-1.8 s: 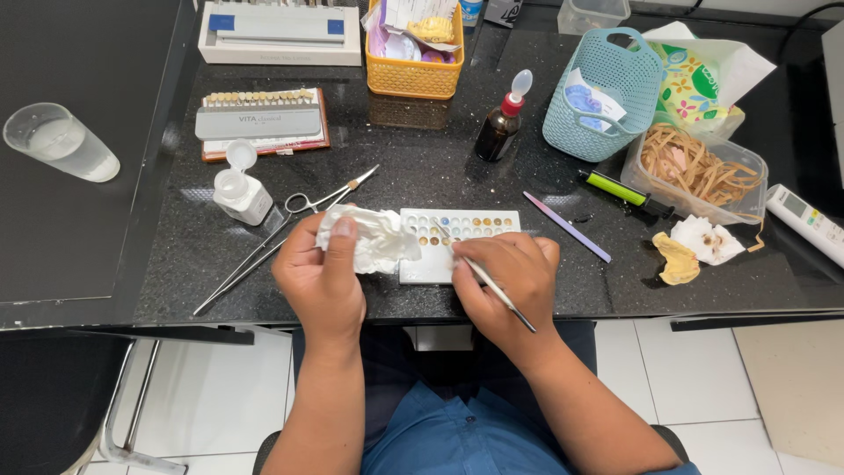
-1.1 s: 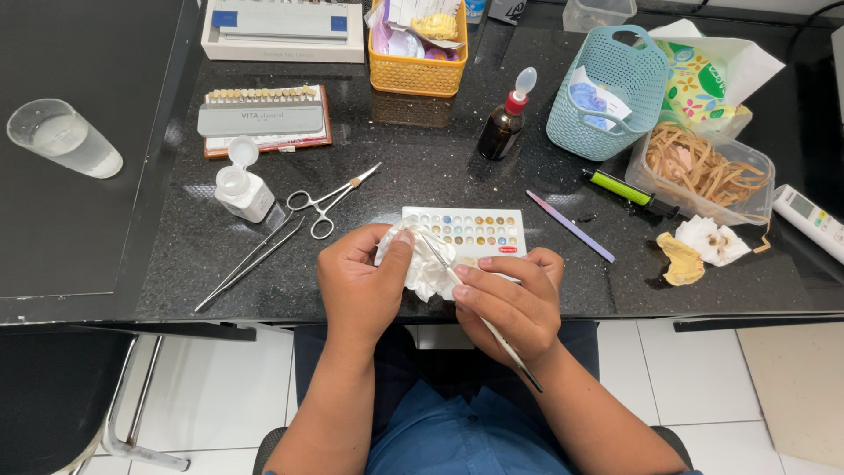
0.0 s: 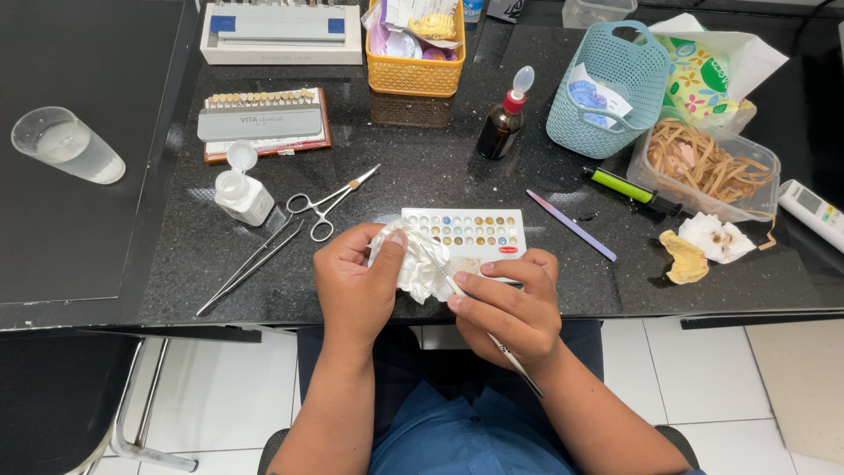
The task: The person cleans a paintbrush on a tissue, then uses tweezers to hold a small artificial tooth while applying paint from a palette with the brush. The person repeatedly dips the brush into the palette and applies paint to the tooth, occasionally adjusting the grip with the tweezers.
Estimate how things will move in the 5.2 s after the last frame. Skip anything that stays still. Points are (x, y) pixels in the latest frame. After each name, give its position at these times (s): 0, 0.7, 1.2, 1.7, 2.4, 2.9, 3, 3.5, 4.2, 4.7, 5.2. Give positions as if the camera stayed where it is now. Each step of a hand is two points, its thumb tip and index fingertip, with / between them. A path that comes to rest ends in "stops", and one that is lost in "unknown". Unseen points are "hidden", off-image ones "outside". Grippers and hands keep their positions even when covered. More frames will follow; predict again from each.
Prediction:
white-handled paintbrush: (480, 319) (494, 318) (497, 321) (499, 325) (497, 328) (500, 331) (501, 333) (500, 334) (509, 333) stops
crumpled white tissue: (415, 261) (428, 264) (427, 266) (427, 266) (425, 267) (429, 268) (430, 268) (431, 269) stops
left hand: (400, 235)/(405, 240) (419, 238)/(422, 244) (419, 239)/(421, 247) (418, 241)/(421, 247) (418, 243)/(420, 251) (423, 245)/(425, 250) (423, 245)/(426, 251) (425, 246)/(428, 254) stops
right hand: (457, 300)/(455, 301) (468, 297)/(475, 292) (471, 301)/(478, 296) (470, 304)/(479, 302) (471, 307)/(476, 304) (469, 306)/(474, 308) (469, 305)/(473, 309) (471, 306)/(470, 314) (479, 309)/(490, 310) (478, 312)/(487, 313) (485, 310)/(494, 309)

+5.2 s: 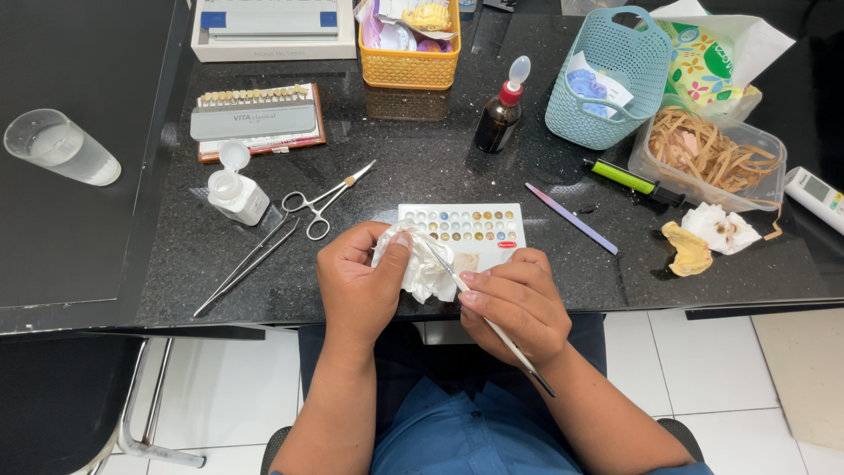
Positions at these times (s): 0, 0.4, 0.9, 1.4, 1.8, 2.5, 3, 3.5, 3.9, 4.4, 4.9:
white-handled paintbrush: (488, 321) (486, 320) (513, 330) (668, 375) (669, 25) outside (580, 139) (549, 173) (575, 152) (619, 142) (622, 145)
crumpled white tissue: (419, 263) (419, 264) (412, 252) (424, 182) (435, 129) stops
yellow dental cast: (426, 16) (426, 16) (426, 16) (426, 16) (426, 16) outside (496, 143) (491, 163) (498, 169) (517, 185) (520, 174)
left hand: (406, 235)/(409, 241) (407, 236)/(410, 242) (396, 224)/(402, 227) (409, 185)/(399, 165) (428, 58)/(407, 36) (408, 65)/(397, 30) (472, 156)/(478, 119) (474, 154)/(477, 144) (489, 171)/(491, 149) (504, 177)/(504, 143) (501, 179)/(502, 146)
right hand: (459, 295)/(467, 293) (456, 294)/(464, 291) (474, 301)/(482, 298) (627, 332)/(650, 330) (637, 7)/outside outside (552, 142)/(556, 128) (533, 171)/(527, 155) (556, 169)/(565, 153) (555, 141)/(592, 136) (550, 154)/(590, 150)

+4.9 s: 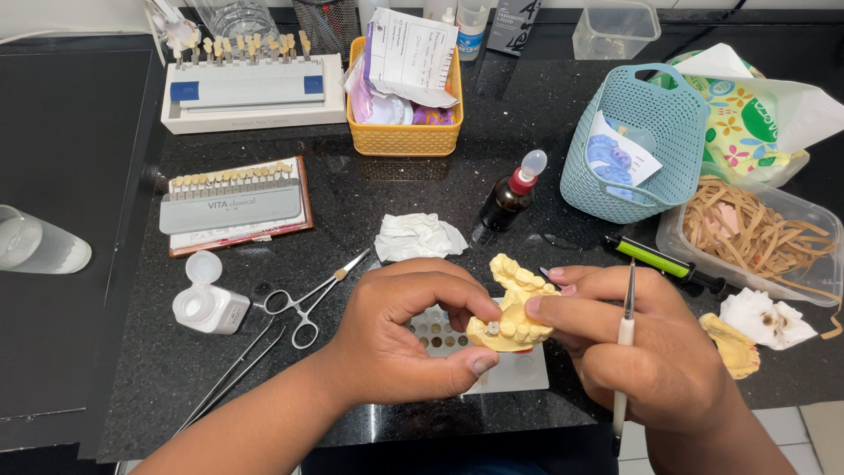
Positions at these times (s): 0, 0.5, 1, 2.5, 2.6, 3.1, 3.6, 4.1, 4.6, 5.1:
white-handled paintbrush: (625, 350) (585, 354) (571, 351) (537, 304) (520, 304) (507, 312) (591, 276) (587, 282) (594, 296) (598, 299)
yellow dental cast: (513, 310) (503, 292) (498, 290) (479, 266) (469, 264) (464, 278) (457, 256) stops
small artificial tooth: (493, 327) (477, 315) (473, 315) (440, 250) (437, 232) (492, 293) (482, 304) (492, 305) (490, 312) (500, 312)
left hand: (488, 359)/(489, 315) (475, 330)/(475, 308) (473, 329)/(468, 308) (436, 257)/(437, 247) (426, 240)/(427, 234) (486, 290)/(478, 277) (479, 312)/(470, 299) (487, 316)/(482, 293) (491, 320)/(482, 296) (491, 324)/(486, 300)
right hand: (543, 337)/(587, 353) (546, 356)/(574, 356) (533, 356)/(560, 350) (524, 318)/(522, 310) (511, 314)/(510, 307) (495, 304)/(476, 283) (501, 278)/(547, 244) (512, 300)/(550, 269) (512, 304)/(552, 275) (520, 303)/(557, 279)

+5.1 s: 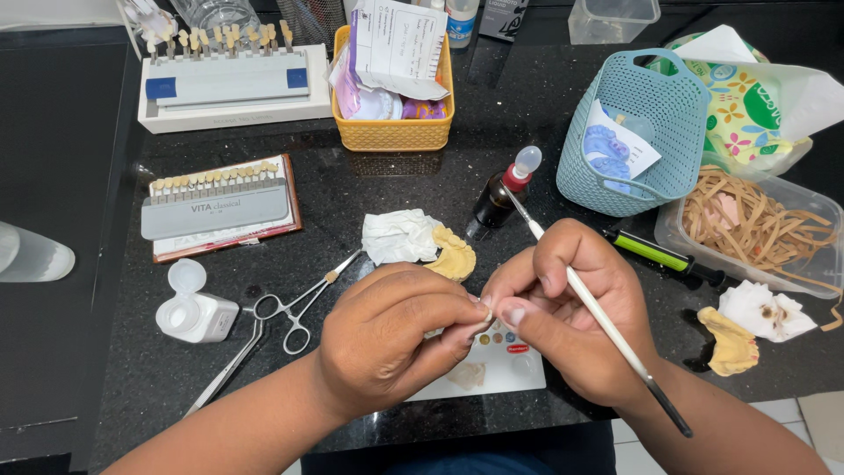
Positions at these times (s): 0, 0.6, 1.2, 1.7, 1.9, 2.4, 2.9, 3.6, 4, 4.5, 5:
white-handled paintbrush: (591, 303) (586, 306) (583, 306) (577, 311) (550, 284) (679, 308) (629, 461) outside outside outside outside
small artificial tooth: (489, 318) (488, 319) (486, 330) (476, 337) (506, 405) hidden hidden hidden hidden hidden hidden
left hand: (480, 331)/(474, 308) (481, 332)/(472, 312) (481, 334)/(475, 314) (479, 332)/(464, 315) (452, 290)/(448, 267) (447, 292)/(441, 274) (409, 458)/(382, 451) outside outside outside outside
right hand: (511, 308)/(549, 283) (504, 316)/(539, 287) (504, 319)/(539, 287) (498, 325)/(536, 293) (478, 278)/(516, 264) (588, 353)/(620, 306) (571, 444)/(584, 435) (561, 460)/(573, 464) outside outside outside

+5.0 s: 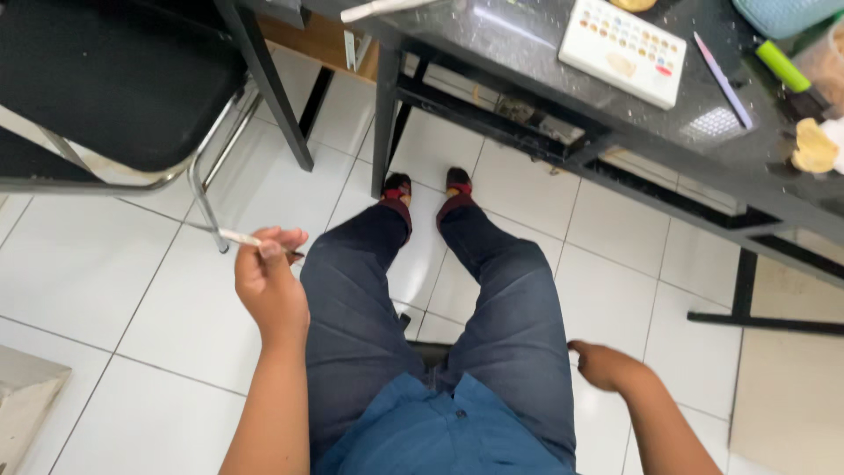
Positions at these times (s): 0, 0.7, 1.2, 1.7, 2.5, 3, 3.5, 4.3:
white-handled paintbrush: (241, 239) (315, 157) (248, 146) (239, 115) (295, 252) (353, 314) (356, 257) (363, 139)
left hand: (266, 229)/(279, 222) (330, 134)/(340, 132) (261, 118)/(278, 125) (253, 78)/(271, 88) (304, 243)/(320, 243) (355, 301)/(352, 308) (345, 311)/(345, 313) (373, 127)/(381, 132)
right hand: (571, 362)/(552, 337) (546, 199)/(533, 183) (513, 243)/(499, 224) (487, 151)/(471, 147) (410, 193)/(409, 189) (395, 225)/(399, 212) (398, 220)/(399, 212) (430, 204)/(428, 192)

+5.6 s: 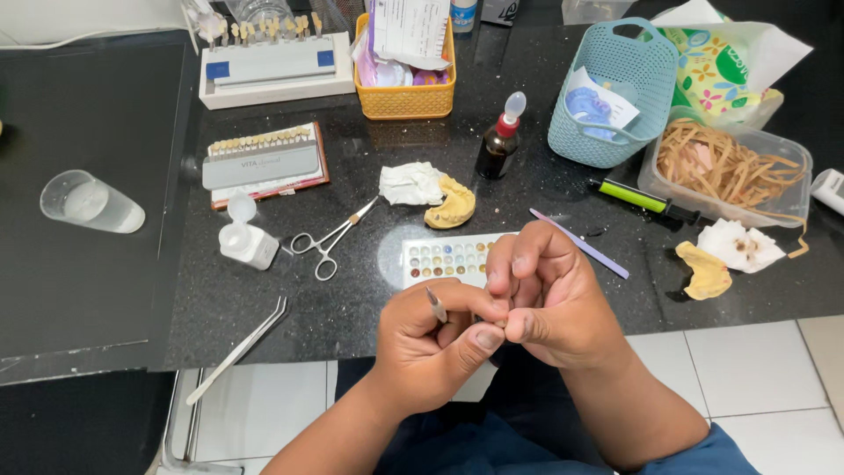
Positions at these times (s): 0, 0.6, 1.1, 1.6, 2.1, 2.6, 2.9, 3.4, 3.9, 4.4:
white-handled paintbrush: (440, 313) (422, 264) (446, 321) (385, 226) (522, 290) (680, 291) (604, 246) (562, 251) (555, 247) (556, 238)
small artificial tooth: (501, 323) (480, 278) (484, 304) (442, 316) (402, 327) (363, 337) (259, 317) (302, 300) hidden hidden
left hand: (497, 335)/(496, 316) (476, 284)/(474, 270) (477, 313)/(466, 298) (423, 241)/(419, 237) (497, 348)/(496, 336) (354, 340)/(344, 333) (261, 312)/(251, 319) (304, 297)/(291, 299) (349, 270)/(337, 268) (423, 224)/(414, 212)
right hand: (516, 328)/(527, 268) (496, 283)/(522, 245) (562, 305)/(600, 295) (588, 302)/(590, 288) (494, 319)/(470, 299) (661, 278)/(666, 272) (612, 274)/(623, 259) (556, 263)/(561, 238) (556, 258)/(558, 239) (574, 246)/(581, 229)

